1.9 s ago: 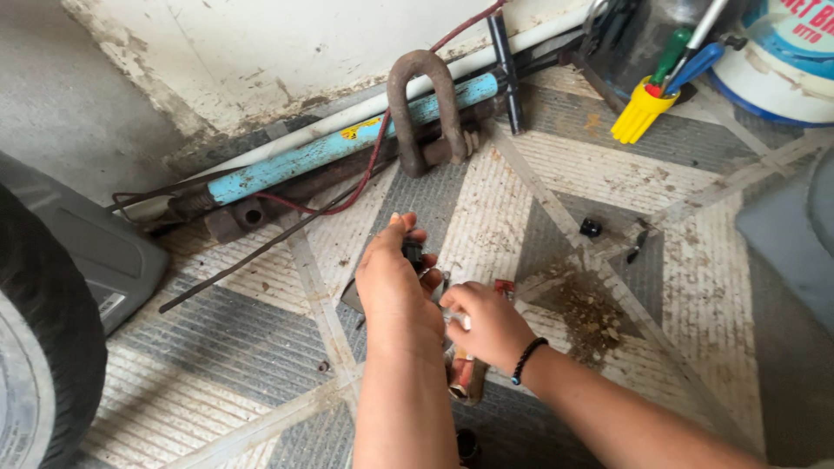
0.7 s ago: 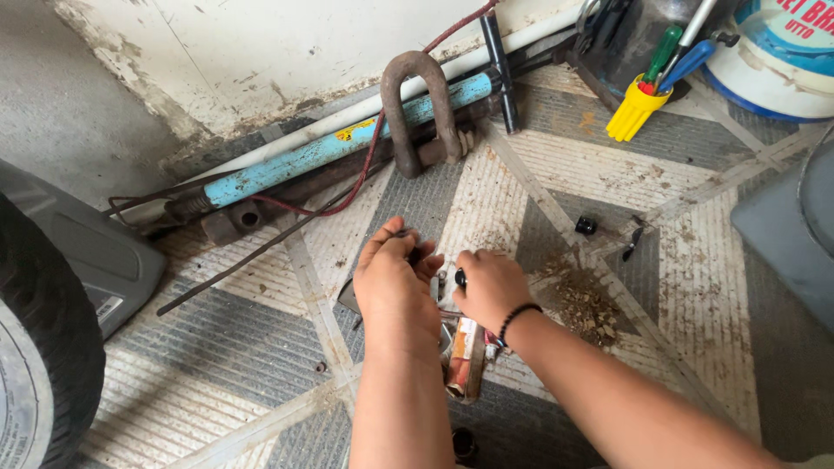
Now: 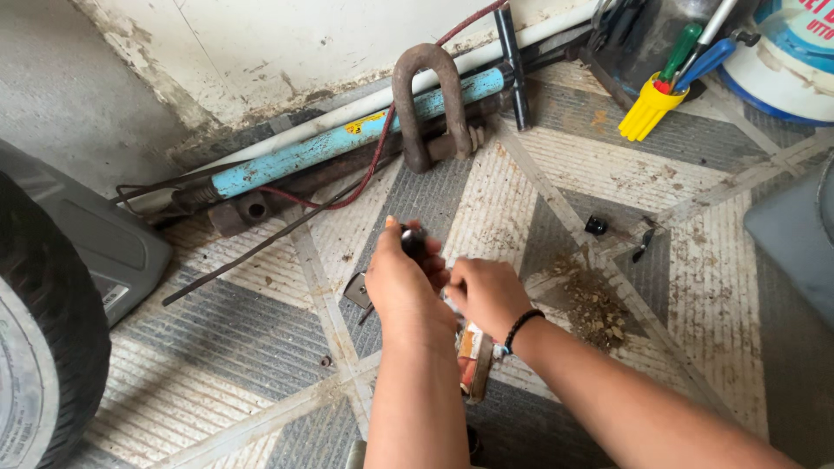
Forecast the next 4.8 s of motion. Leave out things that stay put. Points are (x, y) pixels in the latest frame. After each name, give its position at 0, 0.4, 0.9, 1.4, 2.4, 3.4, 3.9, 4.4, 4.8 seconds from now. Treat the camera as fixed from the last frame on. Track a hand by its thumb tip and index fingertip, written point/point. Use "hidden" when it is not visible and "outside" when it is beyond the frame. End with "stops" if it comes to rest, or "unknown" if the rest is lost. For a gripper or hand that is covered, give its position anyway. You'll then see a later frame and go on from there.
black round cap: (413, 241) (420, 239) hidden hidden (523, 279) (524, 277) (525, 276) (548, 293) (556, 279)
long metal bolt: hidden hidden hidden (608, 257) (600, 250) (564, 271) (592, 261) (565, 281) (562, 275)
small metal washer: hidden hidden hidden (588, 282) (562, 273) (565, 273) (622, 262) (566, 281) (563, 275)
left hand: (389, 222)/(416, 225) (370, 235)/(425, 219) (430, 230)/(448, 235) (578, 281)/(574, 287) (550, 271)/(545, 277) (564, 271)/(559, 281) (515, 271)/(527, 260) (542, 270)/(547, 256) (543, 269)/(559, 254)
right hand: (450, 291)/(456, 287) (437, 285)/(439, 294) (469, 271)/(469, 272) (599, 269)/(596, 275) (600, 259)/(597, 241) (581, 273)/(562, 272) (641, 263)/(610, 254) (578, 286)/(561, 269) (571, 285)/(569, 267)

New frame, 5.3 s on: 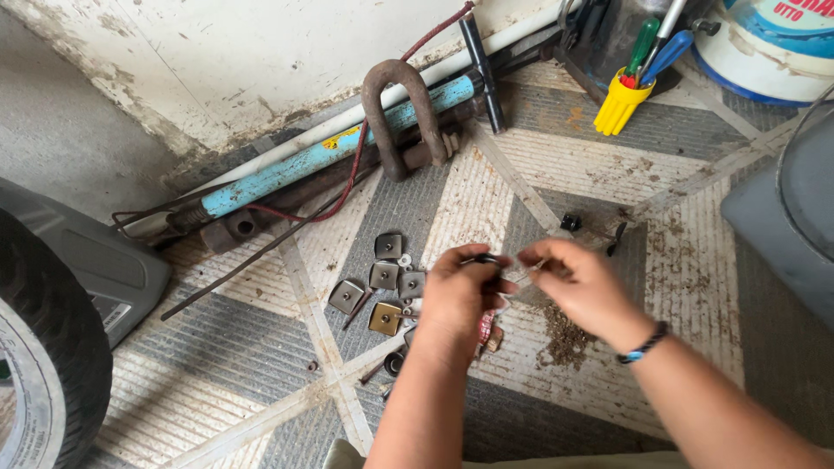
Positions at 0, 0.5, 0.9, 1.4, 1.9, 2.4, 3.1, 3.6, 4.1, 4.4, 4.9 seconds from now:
black round cap: (485, 263) (399, 237) (385, 227) (394, 226) (451, 264) hidden hidden (459, 269) (456, 273) (458, 275) (465, 277)
square metal plate: (410, 284) (410, 284) (410, 284) (464, 284) (523, 285) (518, 263) (520, 265) (518, 265) (526, 261) (534, 259) (545, 265)
long metal bolt: hidden hidden hidden hidden (476, 260) (494, 265) (492, 268) (488, 266) (494, 263) (501, 264) (510, 267)
left hand: (487, 263)/(490, 251) (417, 237)/(405, 225) (398, 225)/(395, 215) (412, 220)/(409, 209) (450, 235)/(453, 226) (475, 245)/(478, 235) (470, 245)/(473, 235) (456, 241)/(461, 232) (456, 244)/(457, 232) (458, 247)/(459, 233) (468, 248)/(470, 235)
right hand: (531, 275)/(520, 259) (504, 318)/(490, 300) (435, 314)/(427, 303) (409, 285)/(415, 282) (526, 308)/(521, 267) (521, 295)/(518, 240) (520, 295)/(511, 240) (527, 292)/(523, 236) (544, 268)/(527, 230) (551, 247)/(527, 247) (555, 234)/(538, 258)

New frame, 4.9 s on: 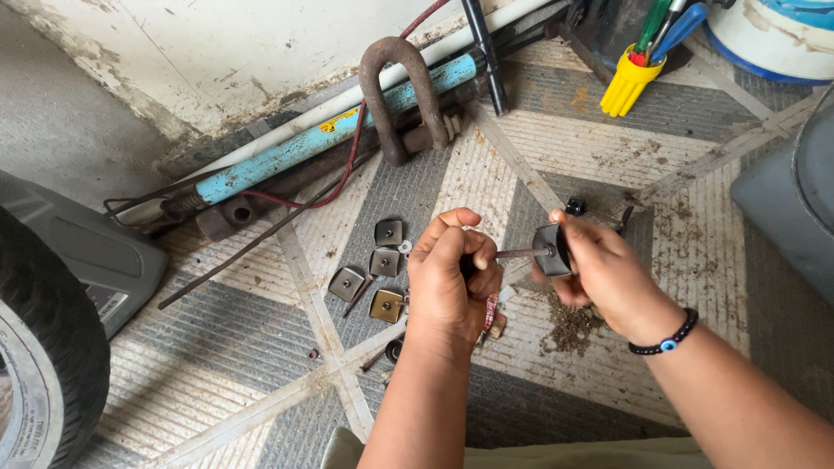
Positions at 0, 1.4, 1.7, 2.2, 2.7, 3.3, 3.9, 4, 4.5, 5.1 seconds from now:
black round cap: (467, 264) (466, 266) (467, 269) (443, 264) (447, 264) (451, 264) (455, 262) (455, 261) (483, 267) (483, 262)
square metal plate: (553, 250) (549, 254) (555, 263) (537, 244) (539, 247) (544, 249) (544, 249) (539, 239) (567, 236) (566, 249)
long metal bolt: (515, 253) (513, 256) (517, 262) (500, 249) (501, 248) (505, 250) (508, 252) (501, 246) (525, 248) (533, 258)
left hand: (470, 234)/(472, 220) (469, 237)/(469, 219) (475, 242)/(471, 230) (448, 235)/(444, 225) (451, 234)/(447, 222) (455, 237)/(451, 228) (457, 237)/(454, 229) (458, 235)/(456, 221) (495, 244)/(510, 249) (519, 260)/(515, 271)
right hand: (562, 218)/(543, 244) (561, 220)/(538, 250) (567, 215)/(541, 265) (553, 278)/(533, 208) (558, 267)/(527, 219) (552, 254)/(533, 210) (552, 252)/(534, 226) (549, 265)/(534, 222) (570, 259)/(552, 215) (568, 231)/(547, 232)

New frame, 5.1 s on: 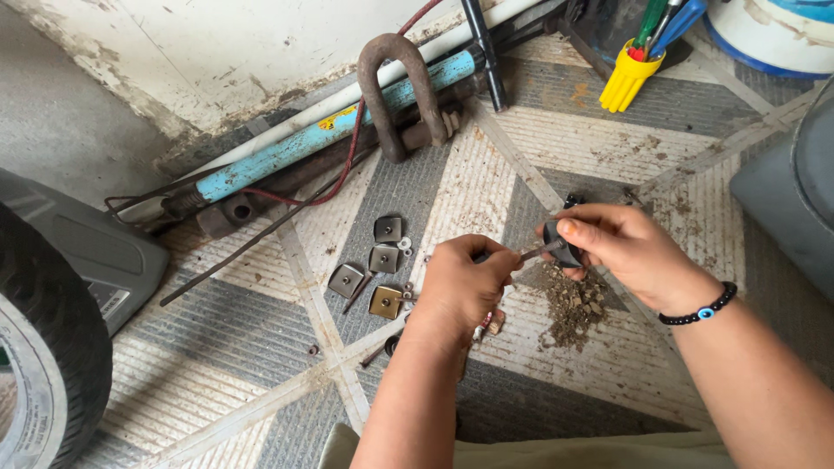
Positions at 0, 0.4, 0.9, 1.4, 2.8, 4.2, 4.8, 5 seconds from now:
black round cap: (482, 259) (504, 257) (582, 224) stops
square metal plate: (562, 244) (560, 255) (628, 253) (620, 246) (606, 260) stops
black round cap: hidden hidden hidden (436, 287) hidden hidden (425, 293) (442, 264)
square metal plate: hidden hidden hidden (426, 322) hidden (405, 256) (361, 268) (364, 264)
left hand: (515, 256)/(512, 267) (501, 242)/(503, 249) (481, 229)/(483, 233) (395, 196)/(409, 193) (332, 203)/(358, 198) (394, 226)/(436, 234) (351, 235)/(371, 232) (370, 226)/(385, 217)
right hand: (565, 227)/(545, 228) (567, 238)/(551, 250) (631, 236)/(629, 242) (620, 233)/(652, 228) (413, 309)/(420, 295) (485, 279)/(477, 252) (434, 301)/(427, 278) (435, 270)/(442, 263)

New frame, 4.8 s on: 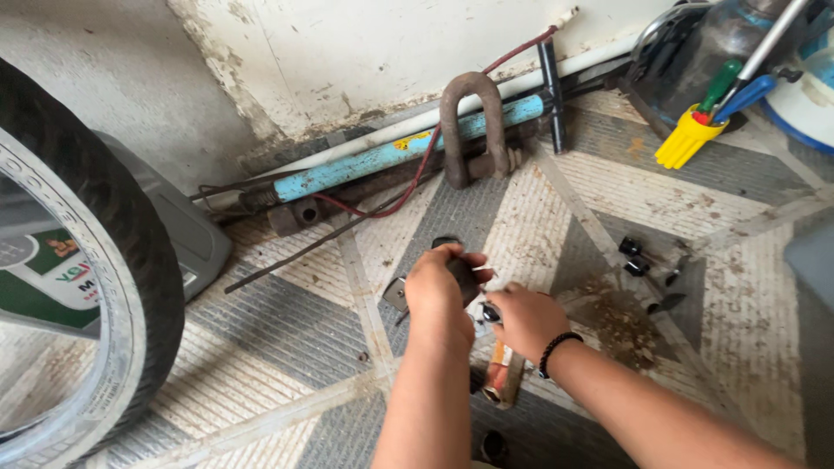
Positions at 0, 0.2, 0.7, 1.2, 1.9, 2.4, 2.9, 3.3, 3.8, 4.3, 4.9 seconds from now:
black round cap: (490, 313) (511, 287) (508, 253) (476, 223) (502, 257) (600, 320) (607, 322) (611, 324) (618, 329) (617, 328) (631, 335)
long metal bolt: hidden hidden hidden hidden hidden (747, 331) (730, 304) (676, 319) (650, 328) (660, 330) (650, 320)
small metal washer: hidden hidden hidden hidden hidden (681, 328) (672, 308) (643, 317) (643, 321) (643, 309) (653, 320)
left hand: (438, 247)/(456, 246) (461, 240)/(473, 234) (526, 262)/(501, 249) (496, 229)/(480, 226) (523, 264)/(512, 247) (621, 329)/(609, 315) (673, 319)/(662, 326) (640, 314)/(632, 324) (639, 318)/(625, 323) (633, 315)/(621, 318) (649, 324)/(637, 323)
right hand: (495, 322)/(489, 299) (501, 292)/(505, 286) (529, 250)/(524, 277) (469, 307)/(476, 300) (557, 320)/(558, 315) (709, 340)/(691, 330) (686, 320)/(686, 309) (677, 337)/(665, 313) (663, 342)/(653, 325) (693, 342)/(659, 315) (668, 328)/(644, 312)

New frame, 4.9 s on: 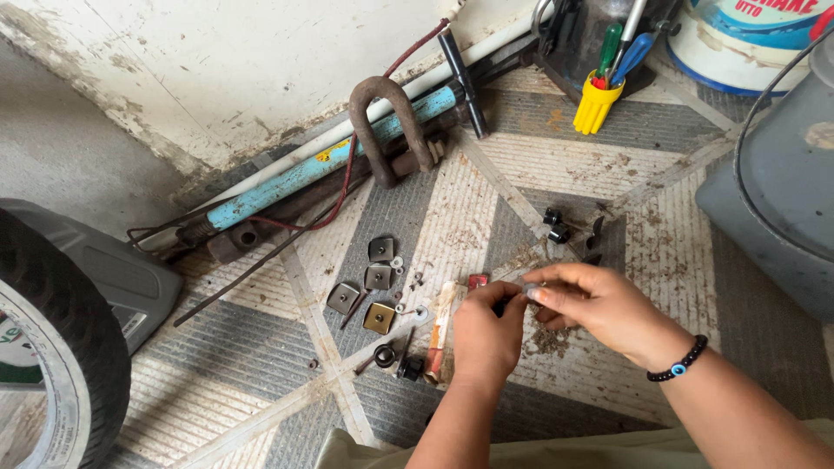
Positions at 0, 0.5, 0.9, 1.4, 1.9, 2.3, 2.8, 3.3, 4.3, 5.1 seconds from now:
black round cap: (499, 307) (509, 310) (510, 295) (524, 306) (532, 298) (523, 292) (501, 290) (504, 282) (480, 269) (478, 272)
square metal plate: hidden (513, 331) (507, 329) (515, 331) (519, 338) (517, 334) (506, 328) (514, 321) (561, 270) (547, 283)
long metal bolt: (532, 289) (552, 279) (548, 289) (536, 305) (536, 295) hidden hidden hidden (515, 273) (516, 279)
small metal washer: (530, 289) (553, 279) (577, 286) (537, 305) (536, 295) hidden hidden hidden hidden hidden
left hand: (522, 294)/(517, 294) (500, 284)/(517, 286) (494, 284)/(516, 287) (518, 285)/(522, 276) (521, 284)/(539, 289) (509, 279)/(527, 287) (485, 280)/(496, 277) (486, 276)/(500, 276) (468, 266)/(496, 260) (468, 265)/(495, 263)
right hand: (543, 295)/(529, 282) (567, 279)/(549, 276) (590, 283)/(566, 279) (544, 307)/(526, 293) (541, 298)/(538, 285) (552, 291)/(550, 287) (507, 356)/(515, 310) (524, 331)/(515, 298) (569, 287)/(543, 257) (546, 312)/(540, 265)

